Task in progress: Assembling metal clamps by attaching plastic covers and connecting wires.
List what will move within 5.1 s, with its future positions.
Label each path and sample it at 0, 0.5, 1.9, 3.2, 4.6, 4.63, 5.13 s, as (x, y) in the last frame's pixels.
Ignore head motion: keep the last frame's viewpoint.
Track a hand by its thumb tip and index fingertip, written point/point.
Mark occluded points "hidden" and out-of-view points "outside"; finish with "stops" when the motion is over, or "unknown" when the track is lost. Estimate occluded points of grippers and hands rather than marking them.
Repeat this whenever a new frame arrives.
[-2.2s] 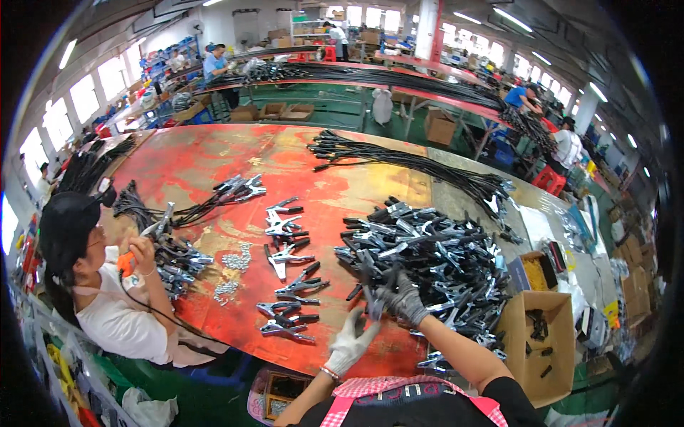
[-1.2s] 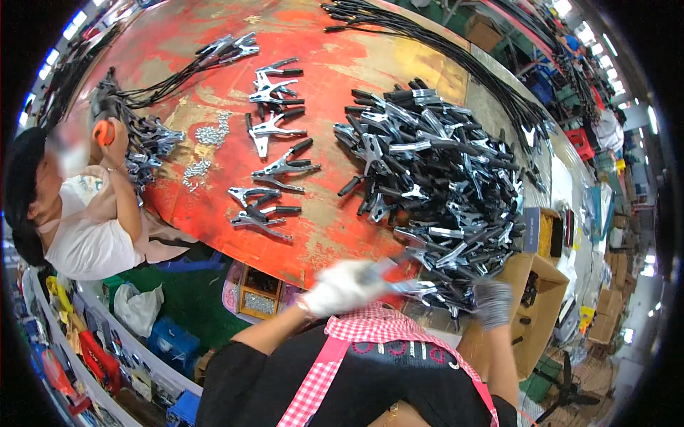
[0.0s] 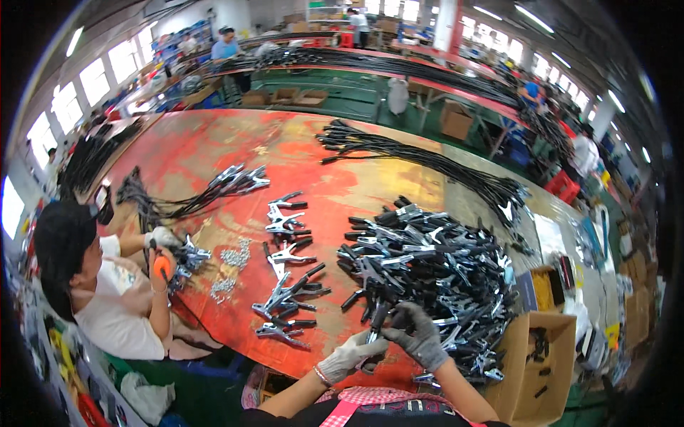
metal spring clamp with black grips: (375, 329) (365, 369) hidden hidden hidden hidden hidden
metal spring clamp with black grips: hidden hidden (384, 345) (304, 307) stops
metal spring clamp with black grips: hidden hidden hidden (372, 279) (354, 349) (353, 349) (347, 355)
left hand: (387, 342)/(386, 344) (358, 372)/(355, 369) (391, 353)/(383, 359) (342, 324)/(334, 317) (360, 349)/(350, 333) (363, 346)/(351, 329) (355, 356)/(341, 334)
right hand: (388, 333)/(399, 309) (417, 366)/(424, 361) (392, 365)/(395, 352) (380, 289)/(384, 275) (362, 357)/(360, 345) (360, 355)/(359, 343) (364, 356)/(368, 341)

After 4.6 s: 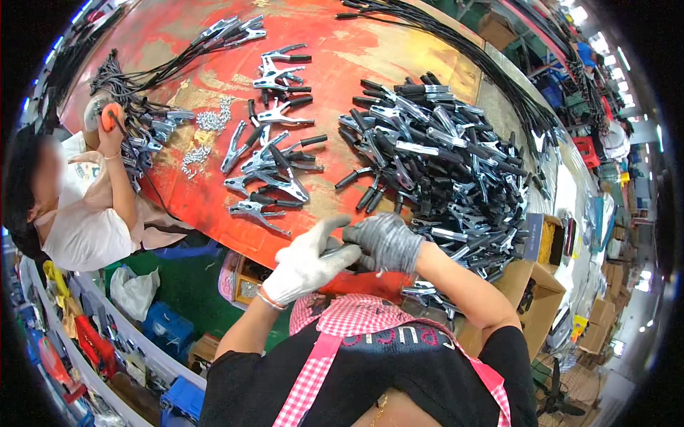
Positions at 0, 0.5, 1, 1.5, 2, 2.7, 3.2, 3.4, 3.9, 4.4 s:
metal spring clamp with black grips: (342, 251) (332, 258) (346, 291) (329, 267) (373, 291) (358, 253) (342, 293) (347, 264) (352, 258) (367, 270)
left hand: (355, 252)/(342, 223) (344, 268)/(330, 230) (342, 297)/(341, 276) (351, 277)/(339, 248) (367, 306)/(369, 258) (373, 277)/(358, 284) (341, 307)/(334, 283) (351, 275)/(346, 267) (348, 248)/(363, 273) (365, 270)/(360, 254)
right hand: (349, 260)/(350, 242) (354, 263)/(362, 242) (364, 303)/(362, 277) (352, 264)/(342, 237) (393, 308)/(392, 282) (389, 282)/(387, 272) (430, 306)/(420, 247) (429, 286)/(428, 232) (378, 239)/(360, 238) (397, 264)/(373, 231)

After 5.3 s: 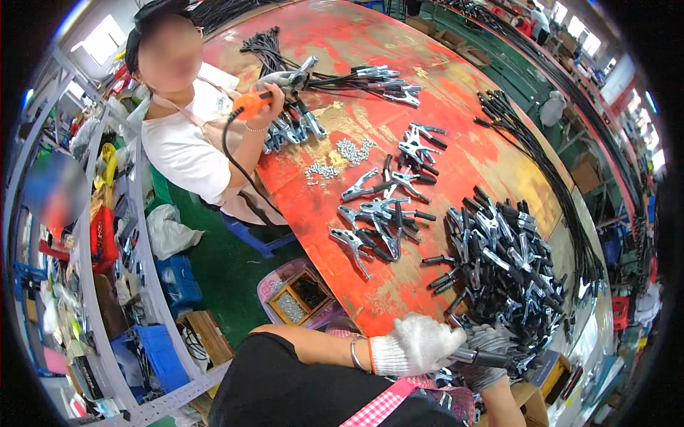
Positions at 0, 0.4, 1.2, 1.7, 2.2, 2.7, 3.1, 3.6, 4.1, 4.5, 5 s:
metal spring clamp with black grips: (466, 354) (448, 299) (434, 363) (429, 364) (386, 205) stops
metal spring clamp with black grips: hidden hidden hidden hidden hidden (462, 229) (443, 284) (444, 320) (357, 296) (376, 290) (385, 296)
metal spring clamp with black grips: hidden hidden hidden hidden hidden hidden hidden hidden hidden (458, 281) (426, 323)
left hand: (452, 354)/(451, 341) (447, 316)/(436, 304) (430, 370)/(417, 356) (424, 367)/(407, 351) (382, 218)/(376, 205) (420, 292)/(421, 281) (405, 312)/(402, 304) (454, 330)/(442, 332) (365, 294)/(360, 295) (376, 282)/(369, 264) (433, 330)/(427, 333)
right hand: (450, 352)/(464, 342) (469, 343)/(483, 324) (439, 374)/(455, 368) (440, 379)/(453, 375) (515, 419)/(529, 420) (457, 234)/(469, 221) (452, 280)/(464, 273) (452, 348)/(465, 328) (510, 325)/(511, 326) (458, 286)/(463, 278) (444, 323)/(434, 324)

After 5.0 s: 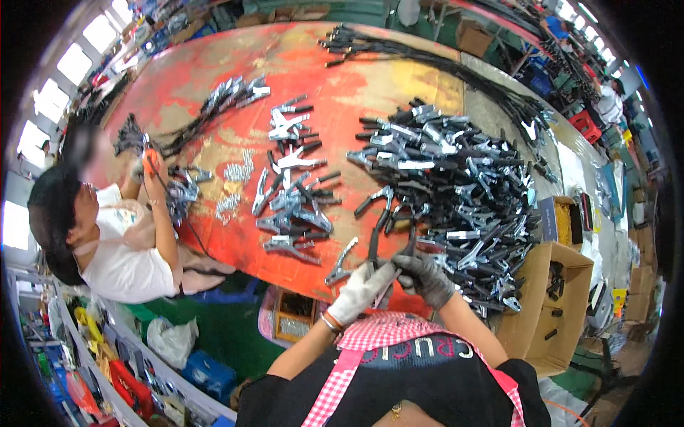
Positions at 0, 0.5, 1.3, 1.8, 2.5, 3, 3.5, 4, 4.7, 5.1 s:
metal spring clamp with black grips: (342, 269) (342, 269) (342, 269) (339, 236) (326, 248) stops
metal spring clamp with black grips: (385, 267) (420, 268) (314, 244) hidden hidden hidden hidden hidden hidden hidden
metal spring clamp with black grips: (381, 200) (381, 200) (381, 200) (389, 196) (385, 241) (423, 253) (373, 286) (396, 292) (406, 289) (406, 285)
left hand: (393, 270)/(394, 275) (426, 269)/(422, 275) (351, 274)/(340, 252) (350, 250)/(342, 226) (377, 239)/(385, 240) (420, 259)/(424, 257) (366, 259)/(381, 272) (403, 298)/(401, 296) (408, 302)/(412, 290) (410, 288)/(407, 288)
right hand: (400, 256)/(395, 263) (467, 247)/(453, 259) (554, 296)/(568, 294) (388, 242)/(392, 218) (394, 256)/(390, 251) (419, 254)/(405, 241) (399, 297)/(385, 277) (421, 306)/(407, 300) (443, 285)/(437, 275) (433, 297)/(422, 279)

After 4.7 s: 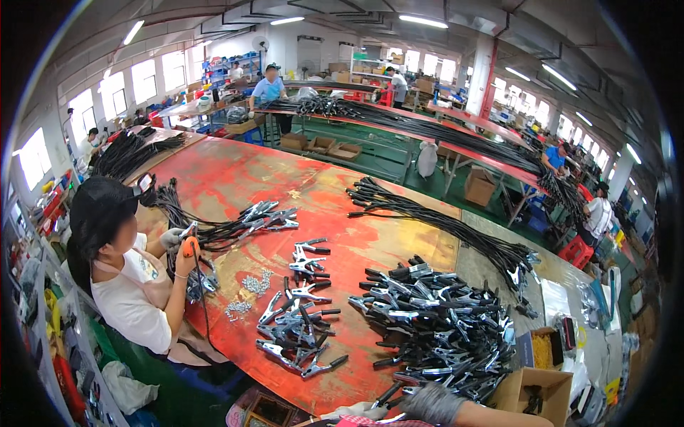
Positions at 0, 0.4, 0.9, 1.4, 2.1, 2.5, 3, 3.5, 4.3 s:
metal spring clamp with black grips: (379, 406) (379, 403) (381, 404) (350, 390) (330, 304) hidden hidden hidden hidden
metal spring clamp with black grips: hidden hidden hidden hidden (405, 315) (397, 309) (393, 335) (373, 363) (357, 407)
left hand: (379, 418)/(385, 410) (383, 408)/(381, 410) (377, 414)/(386, 405) (350, 401)/(353, 395) (360, 307)/(354, 295) (402, 314)/(391, 307) (388, 340)/(389, 340) (375, 373)/(374, 375) (362, 418)/(357, 414)
right hand: (413, 408)/(409, 401) (402, 416)/(395, 403) (389, 425)/(385, 419) (480, 400)/(485, 399) (517, 375)/(522, 369) (412, 315)/(414, 288) (478, 338)/(482, 315) (406, 367)/(417, 340) (461, 374)/(464, 380)

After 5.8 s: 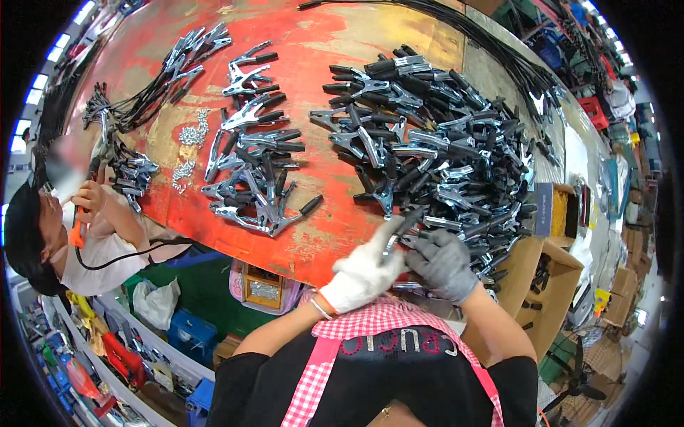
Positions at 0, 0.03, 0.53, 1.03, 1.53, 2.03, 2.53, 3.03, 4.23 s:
metal spring clamp with black grips: (395, 240) (402, 242) (242, 135) hidden hidden hidden hidden hidden hidden
metal spring clamp with black grips: hidden hidden hidden (363, 209) (385, 245) (322, 205) (270, 139) hidden hidden
metal spring clamp with black grips: hidden hidden hidden hidden hidden hidden (392, 189) (391, 170) (402, 251)
left hand: (396, 254)/(393, 223) (402, 258)/(402, 225) (254, 142)/(243, 123) (340, 255)/(327, 223) (382, 262)/(384, 224) (315, 216)/(320, 178) (307, 188)/(303, 169) (342, 248)/(338, 234) (388, 274)/(388, 258)
right hand: (416, 266)/(413, 258) (422, 266)/(419, 260) (541, 266)/(551, 258) (355, 202)/(360, 189) (397, 251)/(397, 236) (542, 304)/(546, 306) (387, 192)/(399, 175) (395, 185)/(399, 168) (419, 244)/(427, 241)

